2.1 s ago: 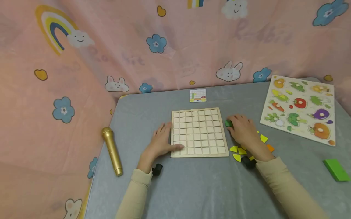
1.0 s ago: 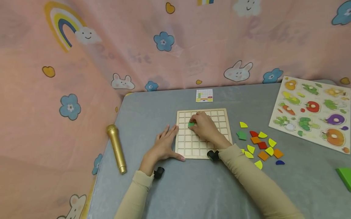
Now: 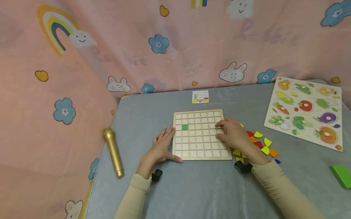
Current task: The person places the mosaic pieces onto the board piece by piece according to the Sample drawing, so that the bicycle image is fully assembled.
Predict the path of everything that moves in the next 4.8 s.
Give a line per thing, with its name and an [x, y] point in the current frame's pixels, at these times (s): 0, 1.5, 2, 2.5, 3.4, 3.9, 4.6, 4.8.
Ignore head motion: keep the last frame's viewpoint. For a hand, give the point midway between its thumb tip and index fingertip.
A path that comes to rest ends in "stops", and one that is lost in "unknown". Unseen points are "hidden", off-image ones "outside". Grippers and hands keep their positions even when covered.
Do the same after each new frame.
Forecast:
green square tile: hidden [195, 130] [186, 132] stops
green square tile: [237, 136] [237, 136] [237, 136] [237, 136] [237, 136] [233, 134] [192, 136] [186, 140]
right hand: [220, 131] [198, 132] [189, 133] [198, 133] [241, 136] [236, 135] [196, 137] [191, 140]

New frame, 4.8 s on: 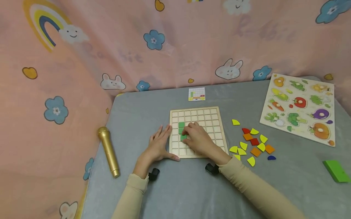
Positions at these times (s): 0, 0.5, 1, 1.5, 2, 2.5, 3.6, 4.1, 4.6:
yellow quarter-circle tile: [236, 122] [236, 122] [236, 122] [235, 122] [234, 122] [213, 117] [188, 125] stops
right hand: [188, 138] [186, 139] [188, 138] [227, 123] [236, 122] [217, 118] [195, 125] [215, 133] [237, 142]

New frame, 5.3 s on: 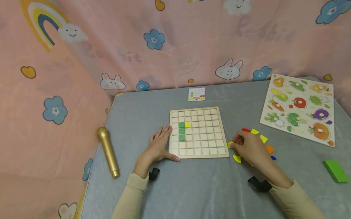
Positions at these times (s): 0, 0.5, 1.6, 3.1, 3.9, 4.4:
yellow quarter-circle tile: [230, 145] [189, 145] [176, 144] stops
yellow quarter-circle tile: [237, 159] [237, 159] [237, 159] [233, 155] [186, 142] [181, 145]
right hand: [234, 144] [195, 144] [179, 146] [233, 156] [192, 144] [187, 145]

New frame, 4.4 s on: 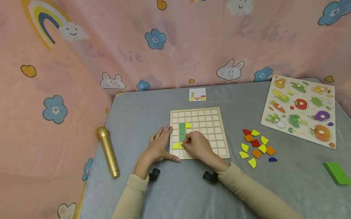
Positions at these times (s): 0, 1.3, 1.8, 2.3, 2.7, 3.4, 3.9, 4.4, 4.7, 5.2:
yellow quarter-circle tile: [245, 147] [245, 149] [235, 148] [196, 146] [177, 151] stops
yellow quarter-circle tile: [243, 155] [243, 155] [243, 155] [243, 155] [243, 155] [243, 155] [247, 158] [202, 148] [185, 152] [185, 152]
right hand: [188, 145] [244, 150] [236, 149] [200, 146] [182, 150] [208, 151] [245, 157] [206, 149] [190, 150] [190, 149]

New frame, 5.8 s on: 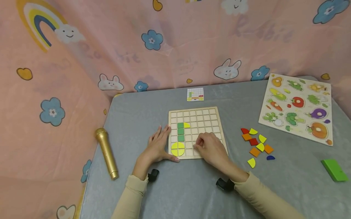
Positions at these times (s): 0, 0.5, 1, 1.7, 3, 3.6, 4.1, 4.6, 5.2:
orange square tile: [255, 152] [255, 152] [254, 153] [237, 143] [189, 145] stops
orange square tile: [247, 137] [247, 137] [247, 137] [247, 137] [247, 137] [246, 137] [243, 137] [214, 139] [196, 144]
right hand: [201, 146] [244, 153] [254, 154] [237, 145] [201, 141] [243, 136] [246, 138] [218, 139] [201, 144]

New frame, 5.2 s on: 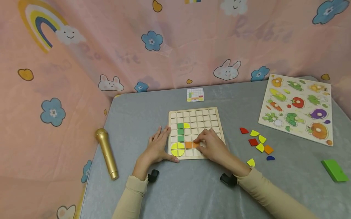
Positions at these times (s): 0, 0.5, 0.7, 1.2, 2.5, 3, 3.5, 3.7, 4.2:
orange square tile: [269, 150] [269, 150] [269, 149] [269, 149] [207, 143] [204, 144] stops
yellow quarter-circle tile: [261, 147] [261, 147] [261, 147] [261, 147] [261, 147] [261, 147] [261, 147] [238, 145] [237, 145]
right hand: [201, 145] [223, 143] [241, 143] [271, 149] [213, 142] [212, 144] [234, 143] [239, 145] [238, 147]

